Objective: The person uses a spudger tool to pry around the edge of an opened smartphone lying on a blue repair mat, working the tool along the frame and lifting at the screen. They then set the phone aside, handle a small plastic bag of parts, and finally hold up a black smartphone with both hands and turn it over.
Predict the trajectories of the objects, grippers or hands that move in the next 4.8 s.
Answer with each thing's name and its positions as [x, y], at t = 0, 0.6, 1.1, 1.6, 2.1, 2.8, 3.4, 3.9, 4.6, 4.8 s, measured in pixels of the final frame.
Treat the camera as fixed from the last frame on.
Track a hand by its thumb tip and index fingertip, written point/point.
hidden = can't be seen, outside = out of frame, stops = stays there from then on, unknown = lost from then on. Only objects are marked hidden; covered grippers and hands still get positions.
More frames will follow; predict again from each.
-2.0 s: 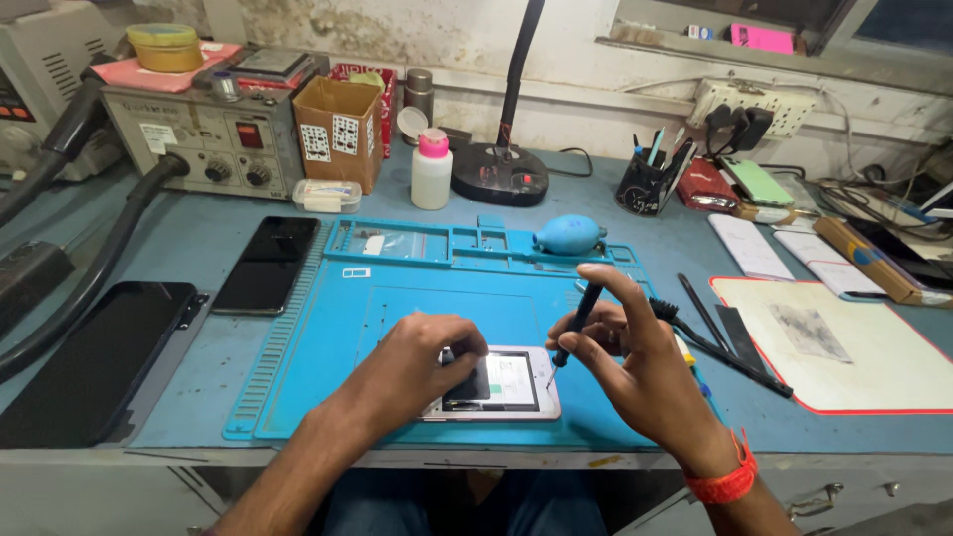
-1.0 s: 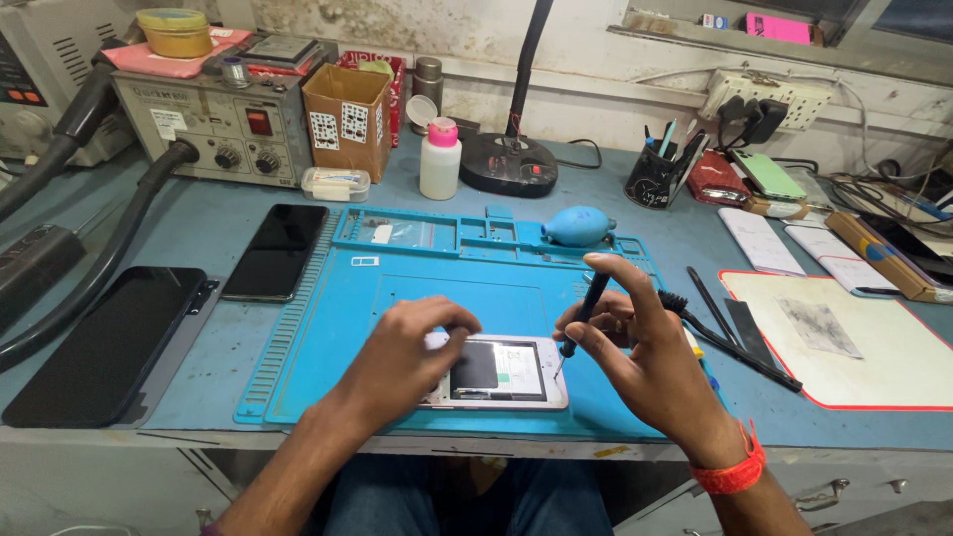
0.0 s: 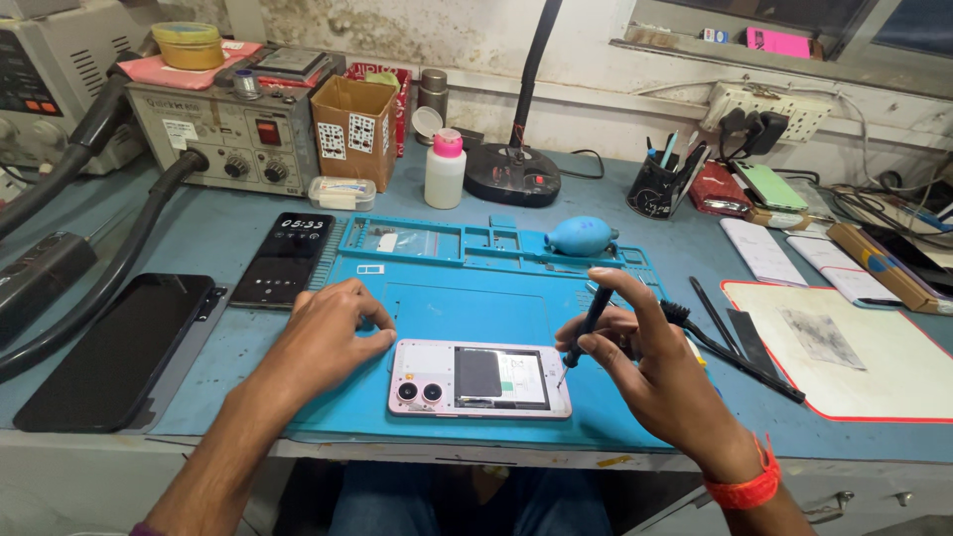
black precision screwdriver: [587, 328] [598, 324] [611, 327] [597, 348] [585, 356] [585, 349] [581, 360] [585, 352] [582, 350] [573, 353]
left hand: [388, 339]/[386, 333] [514, 378]/[516, 342] [547, 399]/[556, 352] [544, 418]/[563, 367] [539, 420]/[557, 365] [537, 420]/[556, 369] [536, 422]/[556, 376] [535, 423]/[556, 378] [401, 327]/[413, 300] [380, 304]/[382, 294]
right hand: [585, 344]/[592, 271] [592, 337]/[621, 261] [606, 345]/[651, 266] [596, 364]/[619, 291] [597, 371]/[602, 299] [576, 355]/[598, 279] [593, 361]/[586, 300] [582, 350]/[596, 284] [575, 360]/[594, 288] [575, 367]/[580, 293]

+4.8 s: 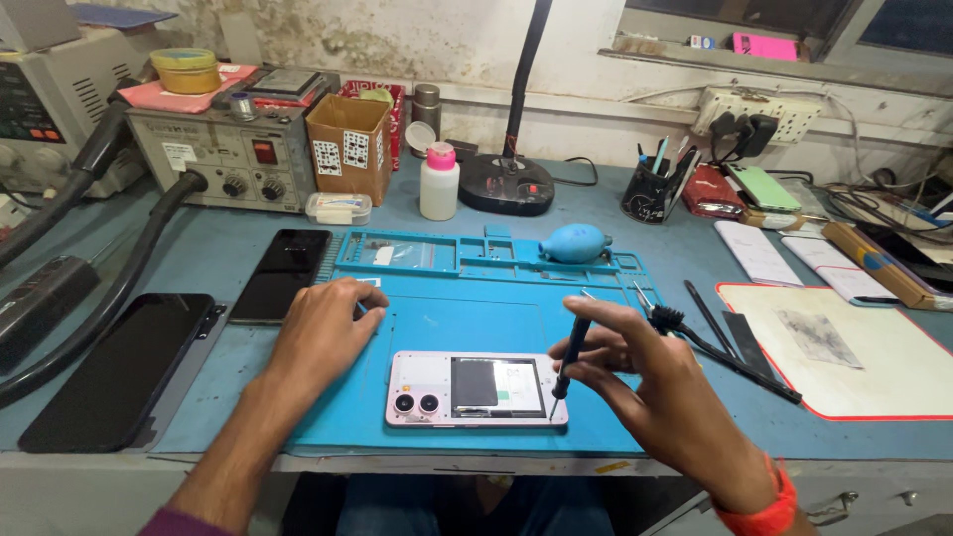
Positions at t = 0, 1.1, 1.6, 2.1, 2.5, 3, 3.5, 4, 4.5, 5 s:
black precision screwdriver: [570, 359] [570, 361] [571, 360] [571, 359] [574, 359] [574, 359] [570, 360] [568, 361] [593, 345] [587, 327]
left hand: [380, 316]/[381, 306] [388, 321]/[386, 312] [389, 325]/[384, 317] [381, 336]/[380, 323] [379, 335]/[371, 326] [366, 336]/[363, 329] [478, 378]/[473, 362] [541, 420]/[539, 383] [542, 412]/[540, 376] [534, 392]/[551, 355]
right hand: [573, 373]/[575, 299] [567, 377]/[574, 305] [566, 374]/[576, 300] [573, 382]/[576, 309] [573, 377]/[582, 301] [568, 372]/[589, 294] [569, 376]/[583, 304] [564, 376]/[581, 296] [585, 358]/[629, 283] [587, 341]/[617, 272]

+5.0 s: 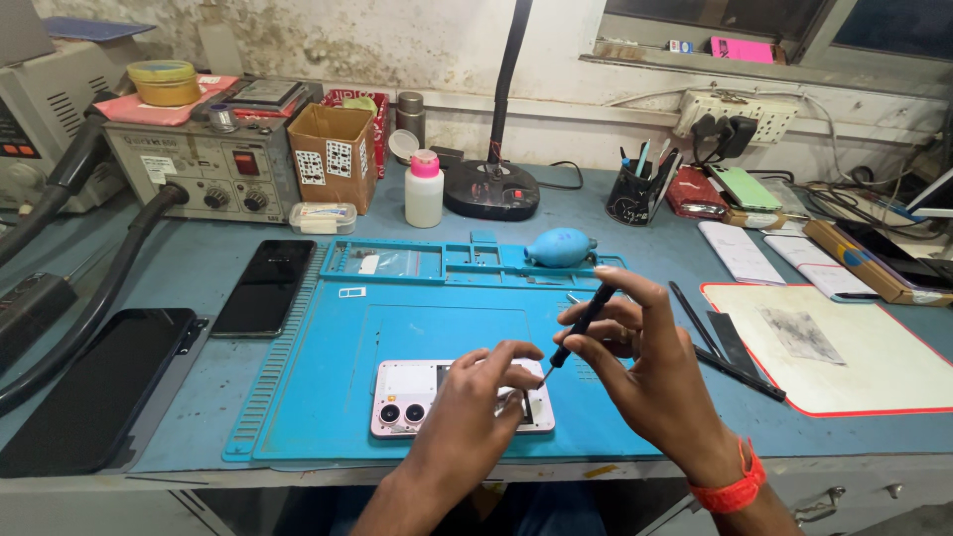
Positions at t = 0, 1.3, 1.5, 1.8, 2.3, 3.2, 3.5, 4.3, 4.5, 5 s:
black precision screwdriver: [575, 331] [571, 363] [584, 359] [587, 354] [571, 363] [574, 360] [574, 356] [577, 356] [579, 355] [592, 336]
left hand: [524, 397]/[540, 359] [440, 385]/[462, 340] [366, 341]/[385, 307] [380, 341]/[379, 332] [377, 339]/[369, 335] [521, 396]/[531, 367] [516, 395]/[524, 364] [528, 417]/[546, 373] [530, 414]/[544, 363] [536, 409]/[541, 355]
right hand: [575, 344]/[602, 275] [582, 379]/[576, 310] [582, 362]/[592, 290] [582, 358]/[596, 287] [571, 379]/[570, 313] [571, 375]/[574, 301] [569, 374]/[575, 293] [568, 373]/[588, 287] [566, 375]/[592, 287] [589, 351]/[628, 266]

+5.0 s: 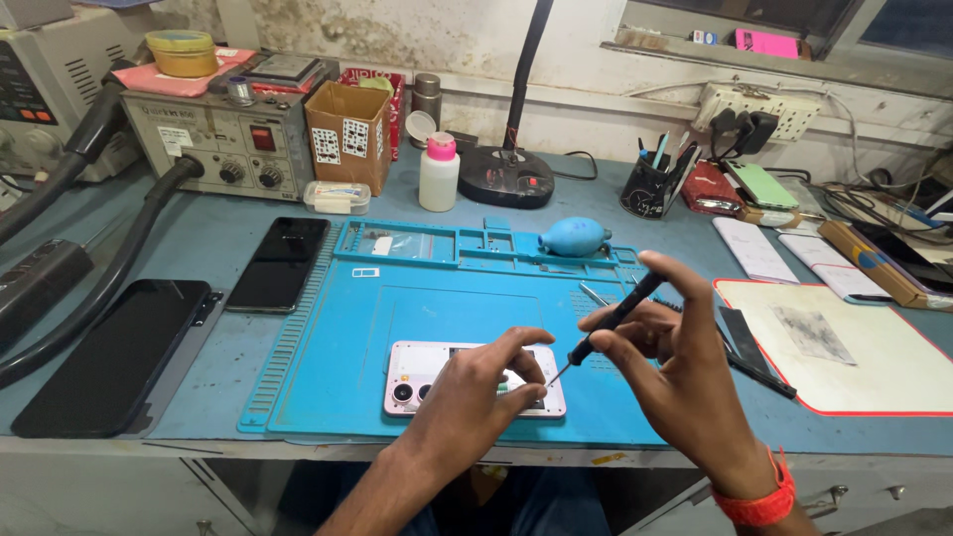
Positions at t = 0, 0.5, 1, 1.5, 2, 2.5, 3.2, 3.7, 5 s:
black precision screwdriver: [603, 326] [603, 315] [593, 305] [571, 295] [563, 296] [560, 293] [565, 294] [567, 298] [601, 301]
left hand: [543, 396]/[550, 344] [544, 380]/[548, 331] [540, 369]/[546, 318] [520, 366]/[541, 304] [517, 364]/[535, 303] [470, 349]/[493, 318] [541, 356]/[538, 345] [530, 357]/[531, 345] [551, 362]/[555, 325]
right hand: [599, 341]/[644, 257] [597, 329]/[646, 250] [590, 318]/[627, 241] [568, 308]/[593, 234] [562, 316]/[572, 243] [556, 301]/[570, 232] [563, 297]/[574, 233] [572, 302]/[581, 244] [603, 308]/[634, 236]

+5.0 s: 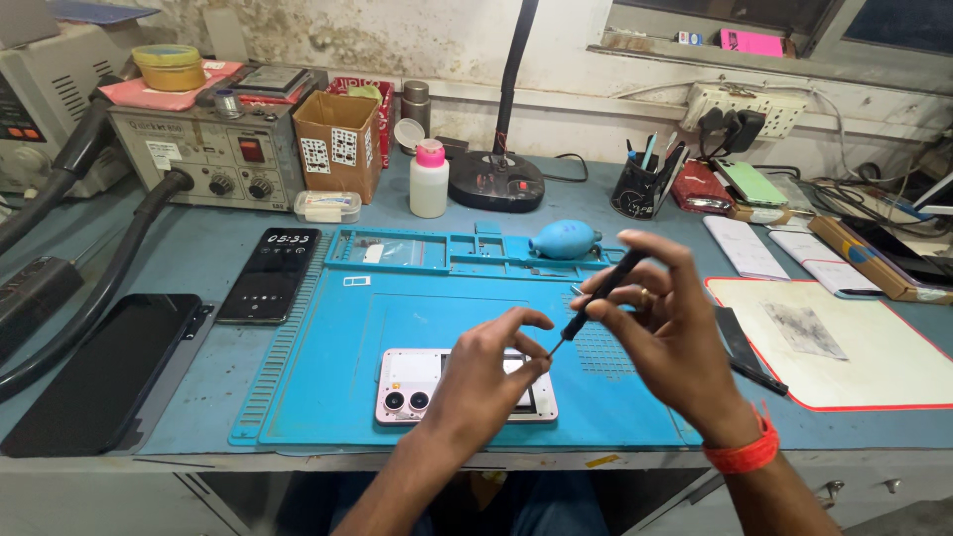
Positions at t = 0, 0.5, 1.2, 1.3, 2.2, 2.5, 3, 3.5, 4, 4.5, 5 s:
black precision screwdriver: [593, 302] [574, 310] [577, 310] [574, 310] [568, 315] [560, 315] [568, 315] [569, 307] [585, 301] [571, 298] [563, 301]
left hand: [545, 365]/[548, 327] [511, 378]/[543, 324] [428, 299]/[441, 278] [388, 258]/[392, 246] [383, 251]/[376, 247] [480, 315]/[476, 296] [513, 359]/[501, 318] [517, 352]/[508, 317] [522, 360]/[521, 317] [524, 360]/[528, 312] [514, 364]/[534, 312]
right hand: [595, 309]/[623, 237] [571, 322]/[586, 257] [568, 313]/[594, 250] [567, 315]/[588, 250] [563, 326]/[575, 261] [561, 333]/[563, 263] [555, 321]/[575, 253] [568, 314]/[577, 249] [585, 305]/[622, 238] [573, 304]/[597, 241] [562, 310]/[578, 244]

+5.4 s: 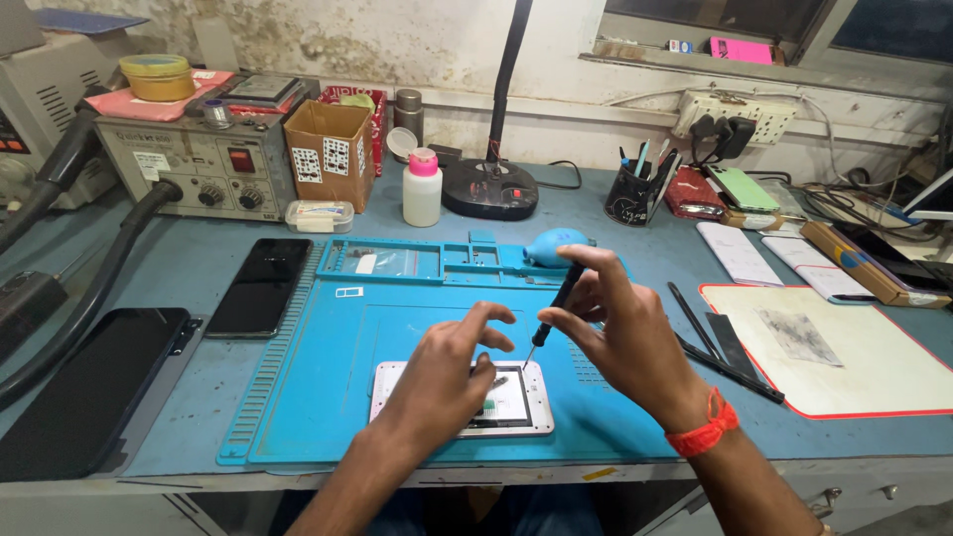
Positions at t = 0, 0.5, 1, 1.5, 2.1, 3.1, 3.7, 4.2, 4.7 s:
left hand: [487, 364]/[508, 320] [464, 355]/[479, 328] [458, 345]/[473, 328] [512, 441]/[507, 419] [510, 438]/[500, 432] [512, 430]/[512, 405] [507, 397]/[507, 373] [506, 393]/[507, 374] [516, 378]/[508, 326]
right hand: [553, 319]/[566, 252] [544, 319]/[541, 248] [537, 319]/[553, 246] [537, 317]/[560, 249] [537, 314]/[542, 253] [538, 314]/[555, 254] [543, 314]/[555, 255] [540, 315]/[558, 252] [574, 313]/[603, 250]

